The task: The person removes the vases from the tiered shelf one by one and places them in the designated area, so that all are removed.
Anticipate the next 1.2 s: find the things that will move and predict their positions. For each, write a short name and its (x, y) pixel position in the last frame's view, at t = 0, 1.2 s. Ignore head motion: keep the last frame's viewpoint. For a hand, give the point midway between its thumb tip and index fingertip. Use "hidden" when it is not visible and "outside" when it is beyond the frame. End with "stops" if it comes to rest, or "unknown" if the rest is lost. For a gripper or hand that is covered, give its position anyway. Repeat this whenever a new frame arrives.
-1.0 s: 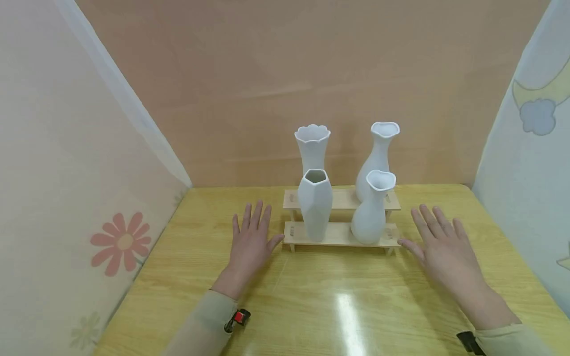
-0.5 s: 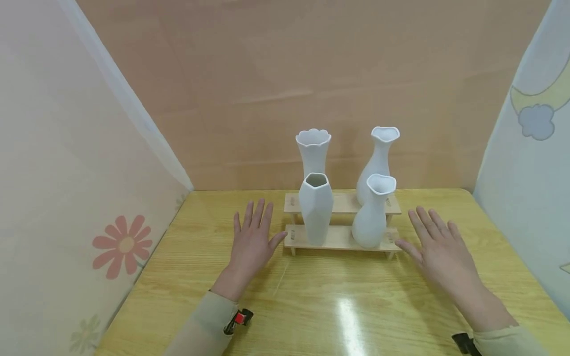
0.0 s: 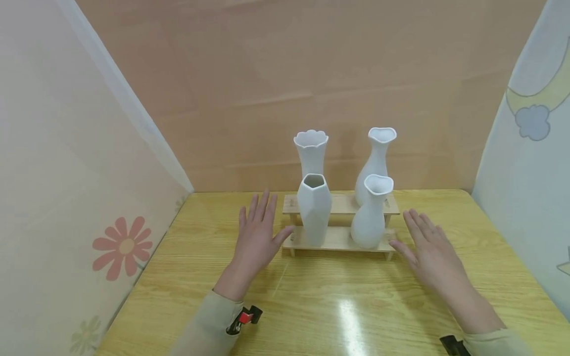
left hand: (287, 212) (307, 203)

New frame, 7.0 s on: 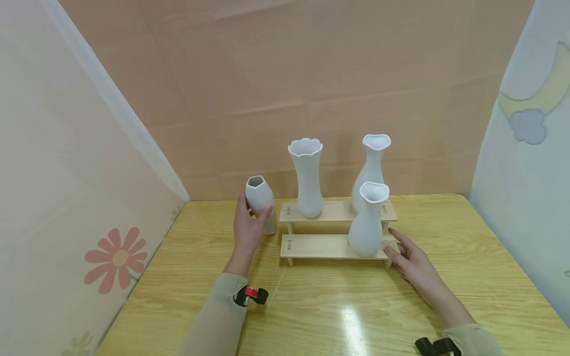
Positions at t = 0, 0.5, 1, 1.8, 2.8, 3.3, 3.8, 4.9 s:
white bulbous narrow-necked vase: (367, 222) (367, 222) (367, 222) (367, 222) (367, 222) (370, 222) (370, 222) (349, 227)
left hand: (264, 198) (264, 198) (254, 197) (313, 207) (370, 207) (381, 207) (380, 210) (357, 216)

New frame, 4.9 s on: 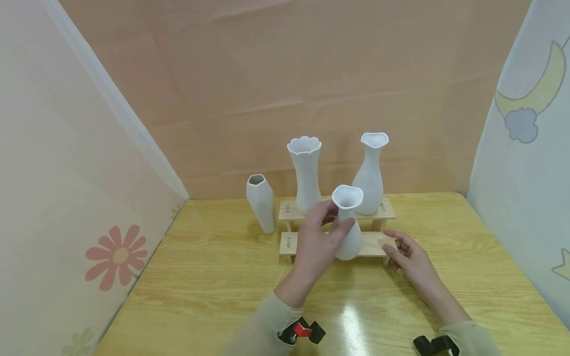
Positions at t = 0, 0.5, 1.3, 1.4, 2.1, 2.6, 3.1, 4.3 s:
white bulbous narrow-necked vase: (347, 224) (300, 228) (238, 224) (236, 222) (237, 210) stops
left hand: (356, 214) (304, 217) (236, 215) (235, 213) (233, 199) (235, 196) (234, 196) (239, 186)

